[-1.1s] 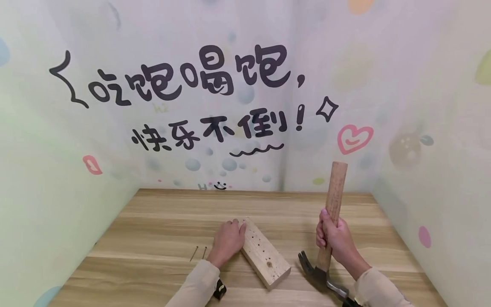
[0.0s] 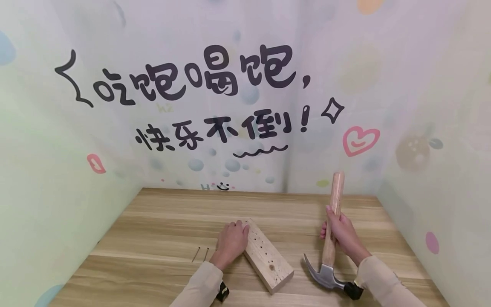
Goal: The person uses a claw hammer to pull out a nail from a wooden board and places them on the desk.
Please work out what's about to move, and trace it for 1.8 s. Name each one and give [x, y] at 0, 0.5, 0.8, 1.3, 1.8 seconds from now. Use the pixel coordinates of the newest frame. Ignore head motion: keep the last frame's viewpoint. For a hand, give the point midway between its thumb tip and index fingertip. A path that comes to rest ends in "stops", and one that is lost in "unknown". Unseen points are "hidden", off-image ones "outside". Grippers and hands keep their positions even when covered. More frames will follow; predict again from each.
right hand: [326, 211] [327, 216] [330, 222] [330, 225] [330, 227]

